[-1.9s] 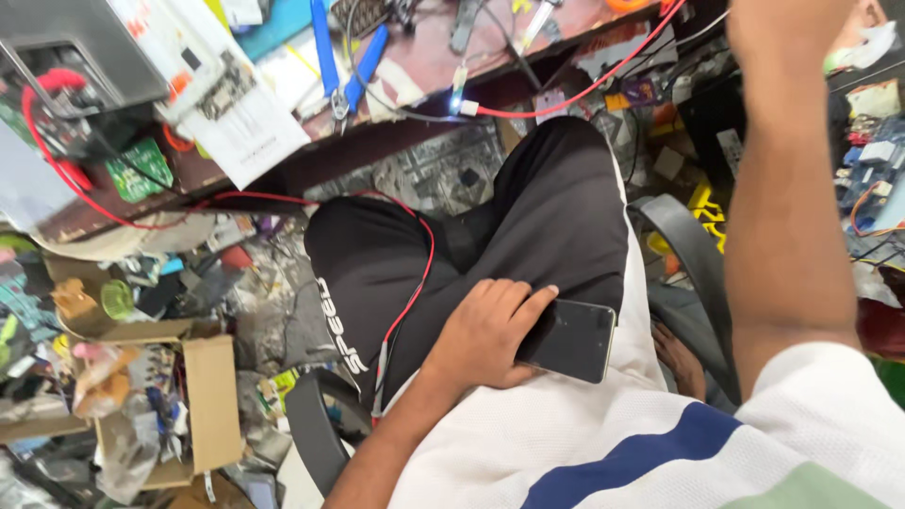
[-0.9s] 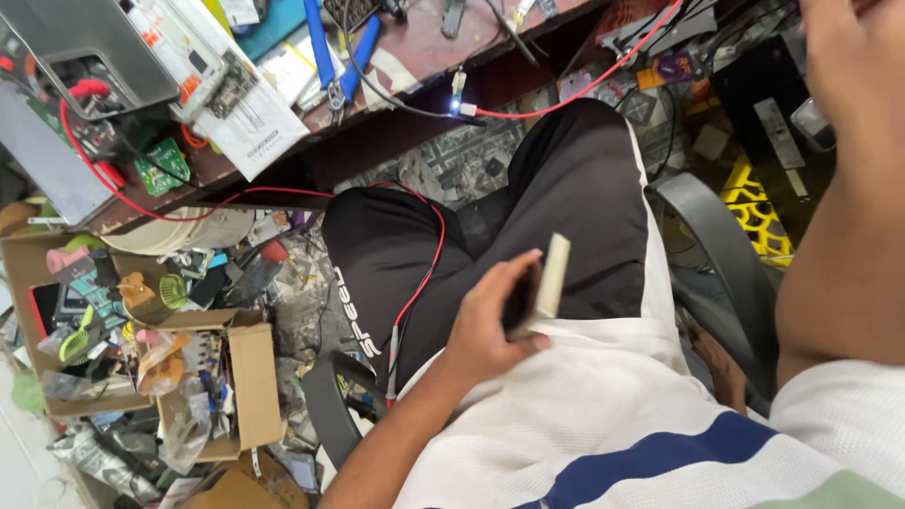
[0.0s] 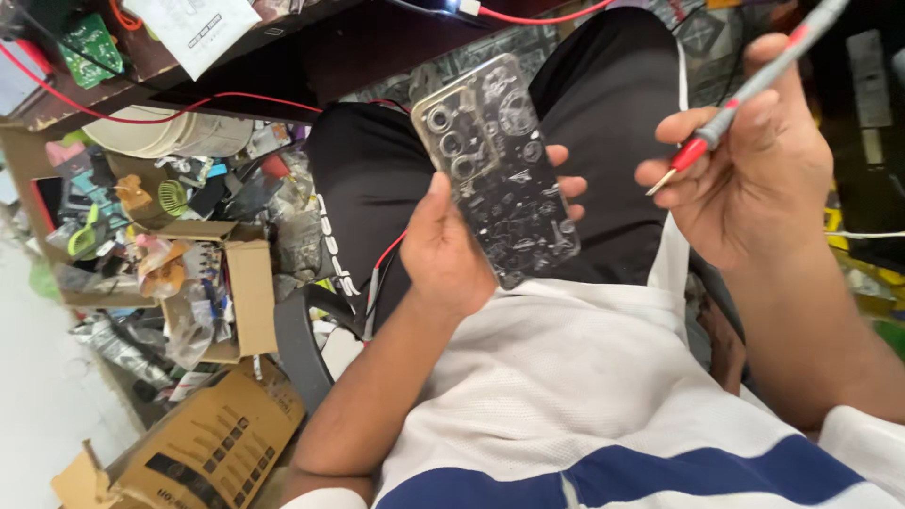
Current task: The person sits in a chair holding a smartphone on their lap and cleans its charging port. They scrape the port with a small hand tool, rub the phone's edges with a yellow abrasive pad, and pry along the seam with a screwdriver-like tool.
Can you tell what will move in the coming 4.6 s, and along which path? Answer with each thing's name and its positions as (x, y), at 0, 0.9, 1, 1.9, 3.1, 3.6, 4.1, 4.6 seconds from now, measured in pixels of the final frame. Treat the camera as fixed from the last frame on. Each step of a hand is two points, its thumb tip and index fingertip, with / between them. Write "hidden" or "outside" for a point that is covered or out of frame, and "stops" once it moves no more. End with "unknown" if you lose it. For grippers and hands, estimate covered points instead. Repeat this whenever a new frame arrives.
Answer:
smartphone with black doodle back: (498, 170) (488, 123) (490, 120) (496, 128) (520, 150) (471, 144) (457, 147) (464, 131)
red and gray pointed probe: (735, 107) (698, 196) (704, 196) (670, 203) (673, 226) (672, 235) (680, 225) (717, 165)
left hand: (432, 169)/(526, 137) (434, 125)/(513, 106) (435, 123)/(511, 104) (439, 123)/(497, 118) (469, 115)/(511, 137) (421, 146)/(475, 130) (404, 158)/(466, 128) (401, 163)/(473, 107)
right hand: (780, 110)/(755, 64) (683, 217)/(653, 186) (690, 216)/(670, 167) (654, 227)/(634, 193) (657, 237)/(684, 191) (649, 247)/(671, 212) (666, 250)/(684, 208) (732, 193)/(699, 154)

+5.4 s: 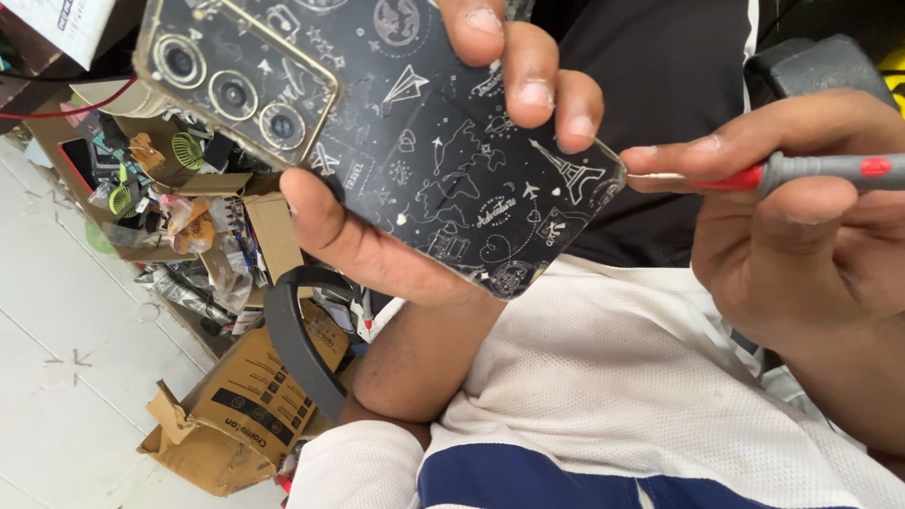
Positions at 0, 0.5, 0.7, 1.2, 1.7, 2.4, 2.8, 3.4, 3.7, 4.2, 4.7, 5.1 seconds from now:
smartphone with black doodle back: (396, 134) (387, 117) (500, 72) (640, 181) (631, 194) (643, 179) (653, 158) (660, 153) (662, 153) (657, 171) (617, 135) (660, 107)
red and gray pointed probe: (792, 171) (769, 142) (841, 82) outside outside outside (883, 42) (867, 36) (868, 36) (875, 45) outside outside
left hand: (280, 195)/(448, 82) (336, 206)/(498, 59) (486, 180)/outside (571, 248)/(678, 149) (563, 266)/(671, 169) (581, 251)/(667, 163) (587, 247)/(664, 155) (591, 244)/(662, 166) (589, 255)/(662, 177) (588, 251)/(665, 162) (623, 210)/(633, 96) (676, 221)/(676, 75)
right hand: (829, 195)/(719, 142) (813, 159)/(725, 161) (903, 74)/(799, 88) outside outside outside/(877, 61) outside/(850, 50) outside/(833, 48) outside/(828, 39) outside/(837, 56) outside outside

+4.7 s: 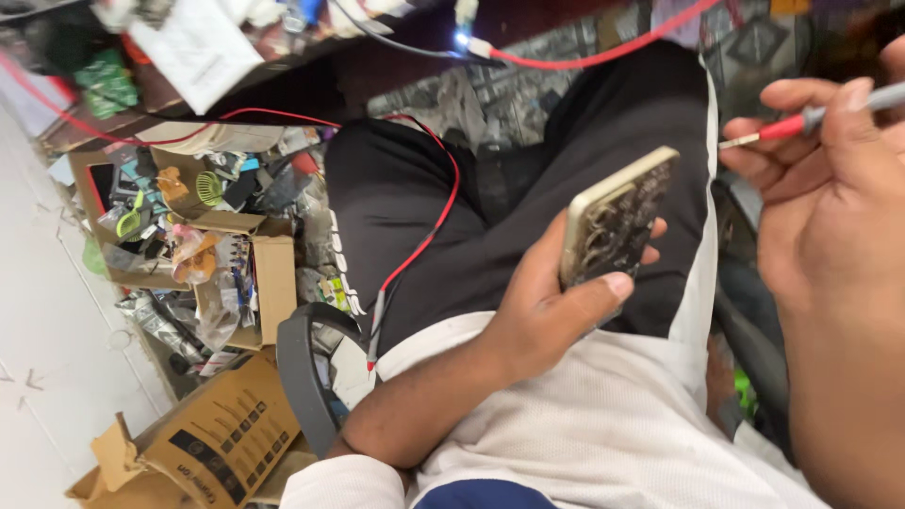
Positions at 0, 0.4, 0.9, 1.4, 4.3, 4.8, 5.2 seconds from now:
smartphone with black doodle back: (617, 226) (652, 210) (502, 233) (534, 222) (329, 145) (475, 229) (437, 250)
red and gray pointed probe: (817, 117) (781, 65) hidden hidden hidden hidden hidden
yellow and black plastic sheet: hidden hidden hidden hidden outside (700, 161) (687, 218)
left hand: (620, 284)/(629, 199) (662, 291)/(663, 190) (461, 177)/(519, 184) (475, 191)/(508, 184) (260, 157)/(287, 113) (435, 199)/(470, 181) (349, 200)/(454, 207)
right hand: (867, 103)/(848, 84) (858, 51)/(839, 75) (614, 149)/(663, 83) (550, 241)/(545, 208) outside (734, 171)/(713, 149) (695, 243)/(672, 223)

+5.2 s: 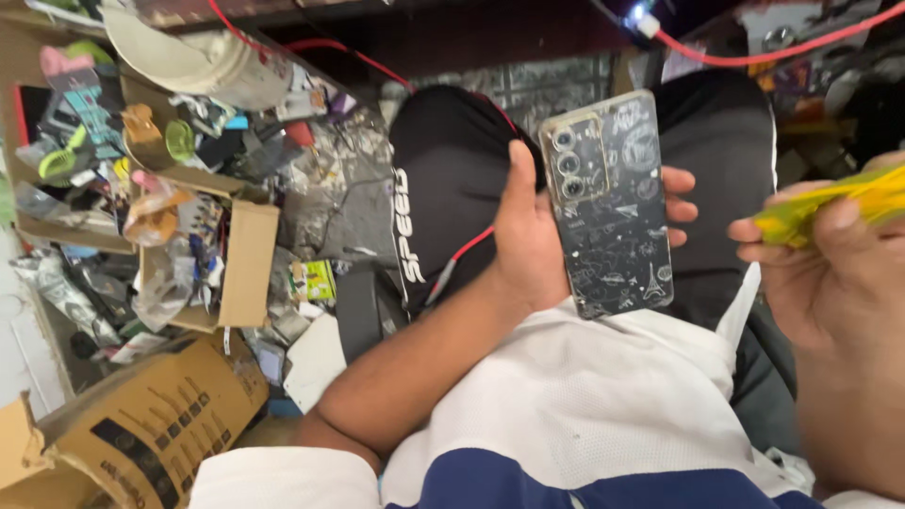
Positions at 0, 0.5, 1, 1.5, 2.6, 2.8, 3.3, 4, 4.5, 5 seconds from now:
smartphone with black doodle back: (608, 205) (618, 226) (622, 246) (600, 258) (639, 259) (644, 256) (645, 254) (648, 258) (645, 258) (612, 267)
yellow and black plastic sheet: (841, 202) (826, 230) (817, 279) (804, 276) (797, 294) (804, 339) (787, 360) (793, 339) (787, 310) (787, 248)
left hand: (509, 146)/(641, 163) (512, 174)/(653, 197) (527, 243)/(632, 243) (511, 278)/(574, 253) (591, 304)/(631, 234) (607, 305)/(633, 236) (614, 309)/(636, 231) (623, 305)/(638, 236) (612, 290)/(628, 260) (551, 250)/(591, 260)
right hand: (850, 223)/(819, 207) (766, 245)/(752, 235) (723, 269)/(735, 255) (696, 269)/(712, 253) (676, 261)/(706, 244) (677, 259)/(694, 238) (671, 285)/(683, 243) (657, 257)/(675, 250) (662, 258)/(682, 255) (682, 275)/(709, 254)

